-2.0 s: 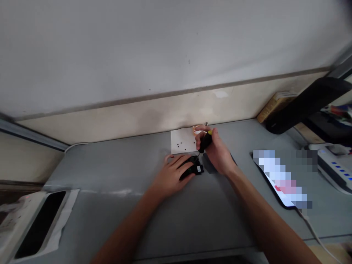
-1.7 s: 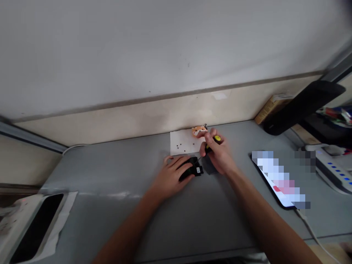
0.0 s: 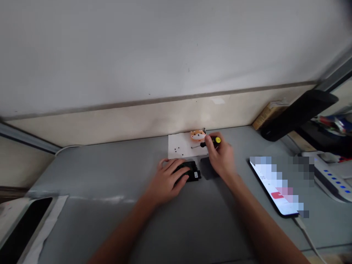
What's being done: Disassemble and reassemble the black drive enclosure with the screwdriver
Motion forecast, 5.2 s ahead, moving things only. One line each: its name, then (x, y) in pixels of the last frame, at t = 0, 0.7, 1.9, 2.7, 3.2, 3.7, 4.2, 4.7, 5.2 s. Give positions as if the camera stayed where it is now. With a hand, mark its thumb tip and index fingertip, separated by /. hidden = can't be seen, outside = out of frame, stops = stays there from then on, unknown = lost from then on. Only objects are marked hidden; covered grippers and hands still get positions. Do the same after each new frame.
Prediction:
black and yellow screwdriver: (212, 142) (210, 146) (201, 151) (201, 152) (185, 153) (198, 149) (202, 148) (202, 148) (199, 149)
left hand: (184, 174)/(189, 171) (177, 162)/(179, 163) (168, 165)/(176, 165) (170, 167)/(177, 166) (170, 167)/(177, 166) (174, 165)/(176, 164) (175, 164)/(176, 166) (173, 165)/(175, 164) (168, 163)/(174, 165)
right hand: (205, 135)/(207, 141) (211, 133)/(206, 146) (194, 145)/(196, 153) (193, 146)/(195, 154) (174, 150)/(182, 157) (194, 137)/(196, 149) (199, 134)/(200, 147) (198, 134)/(199, 147) (194, 138)/(196, 149)

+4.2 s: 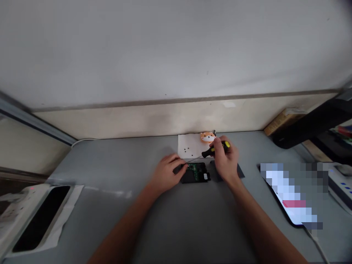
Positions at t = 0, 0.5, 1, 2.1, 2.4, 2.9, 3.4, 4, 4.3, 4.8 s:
black and yellow screwdriver: (216, 150) (216, 151) (212, 151) (205, 152) (201, 150) (205, 149) (205, 150) (202, 151) (212, 153) (205, 149)
right hand: (214, 136)/(213, 149) (214, 137)/(212, 149) (208, 140)/(209, 151) (197, 144)/(198, 150) (205, 141)/(195, 145) (216, 136)/(199, 138) (217, 139)/(199, 144) (210, 142)/(198, 147) (205, 143)/(207, 148) (201, 145)/(197, 149)

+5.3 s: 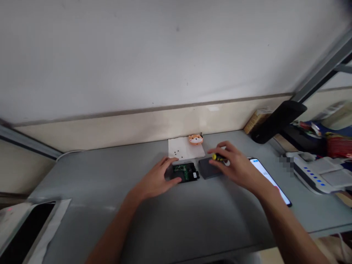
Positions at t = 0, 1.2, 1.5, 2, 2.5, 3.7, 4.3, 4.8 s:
black and yellow screwdriver: (221, 159) (212, 148) (203, 153) (197, 153) (190, 163) (219, 160) (210, 165) (209, 170)
dark enclosure cover with red lettering: (211, 168) (193, 171) (193, 172) (192, 175) (190, 177) (208, 169) (205, 166) (205, 166)
left hand: (176, 177)/(179, 162) (181, 186)/(182, 163) (183, 187)/(181, 161) (183, 189)/(183, 168) (182, 187)/(184, 172) (176, 185)/(180, 168) (194, 181)/(191, 167) (194, 182)/(191, 168)
right hand: (211, 161)/(206, 153) (224, 133)/(208, 144) (213, 143)/(201, 150) (197, 151)/(193, 150) (184, 165)/(183, 161) (214, 158)/(210, 159) (205, 158)/(205, 170) (204, 162)/(204, 173)

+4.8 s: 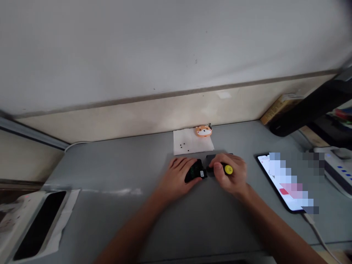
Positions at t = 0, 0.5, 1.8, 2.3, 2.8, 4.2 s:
black and yellow screwdriver: (222, 169) (222, 170) (224, 168) (225, 166) (224, 167) (216, 150)
left hand: (202, 177)/(199, 162) (201, 177)/(198, 163) (200, 177)/(197, 170) (200, 177)/(196, 171) (200, 178)/(196, 171) (197, 178)/(198, 169)
right hand: (216, 160)/(214, 172) (215, 161)/(213, 172) (220, 159)/(214, 169) (219, 157)/(214, 168) (218, 157)/(214, 169) (222, 139)/(211, 144)

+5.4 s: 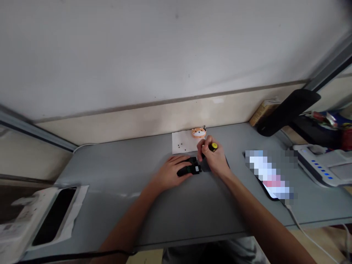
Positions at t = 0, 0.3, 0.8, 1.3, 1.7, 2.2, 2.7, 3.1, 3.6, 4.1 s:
black and yellow screwdriver: (210, 149) (204, 149) (204, 148) (207, 148) (242, 146) (230, 162) (204, 165) (207, 152) (212, 144) (211, 146)
black drive enclosure base with green circuit board: (190, 166) (189, 167) (190, 167) (189, 167) (192, 167) (190, 165) (186, 164) (190, 166) (193, 166) (192, 159)
dark enclosure cover with red lettering: (210, 164) (210, 164) (210, 164) (210, 164) (210, 164) (217, 162) (196, 164) (194, 164) (193, 161) (192, 155)
left hand: (191, 173)/(193, 166) (191, 173)/(194, 166) (191, 172)/(193, 166) (190, 173)/(193, 165) (193, 174)/(195, 164) (181, 176)/(184, 154) (184, 176)/(186, 150) (185, 175)/(187, 159) (183, 167)/(185, 159) (179, 157)/(185, 157)
right hand: (203, 143)/(206, 150) (211, 138)/(203, 144) (209, 137)/(202, 143) (203, 142)/(200, 149) (229, 141)/(225, 148) (221, 169)/(211, 157) (201, 173)/(193, 162) (197, 152)/(192, 151) (210, 134)/(205, 145) (210, 137)/(205, 146)

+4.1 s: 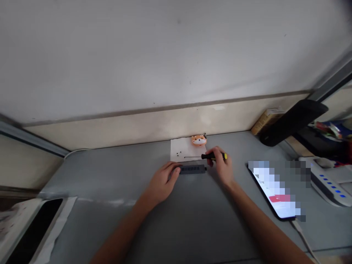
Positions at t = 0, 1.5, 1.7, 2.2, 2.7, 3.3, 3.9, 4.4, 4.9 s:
black and yellow screwdriver: (213, 156) (203, 154) (205, 154) (230, 157) (226, 157) (225, 158) (209, 155) (202, 158) (217, 151)
dark enclosure cover with red lettering: (191, 166) (184, 164) (185, 165) (189, 166) (189, 163) (189, 165) (196, 169) (191, 166) (193, 175)
left hand: (178, 167)/(184, 167) (170, 171)/(176, 172) (172, 171)/(179, 170) (185, 170)/(190, 171) (184, 171)/(191, 169) (185, 174)/(193, 170) (190, 178)/(201, 173) (178, 180)/(188, 172) (179, 170)/(182, 166)
right hand: (212, 147)/(206, 156) (200, 149)/(196, 154) (203, 148)/(199, 153) (230, 147)/(226, 154) (226, 149)/(223, 157) (226, 151)/(222, 158) (205, 149)/(203, 153) (198, 154)/(195, 157) (215, 144)/(210, 150)

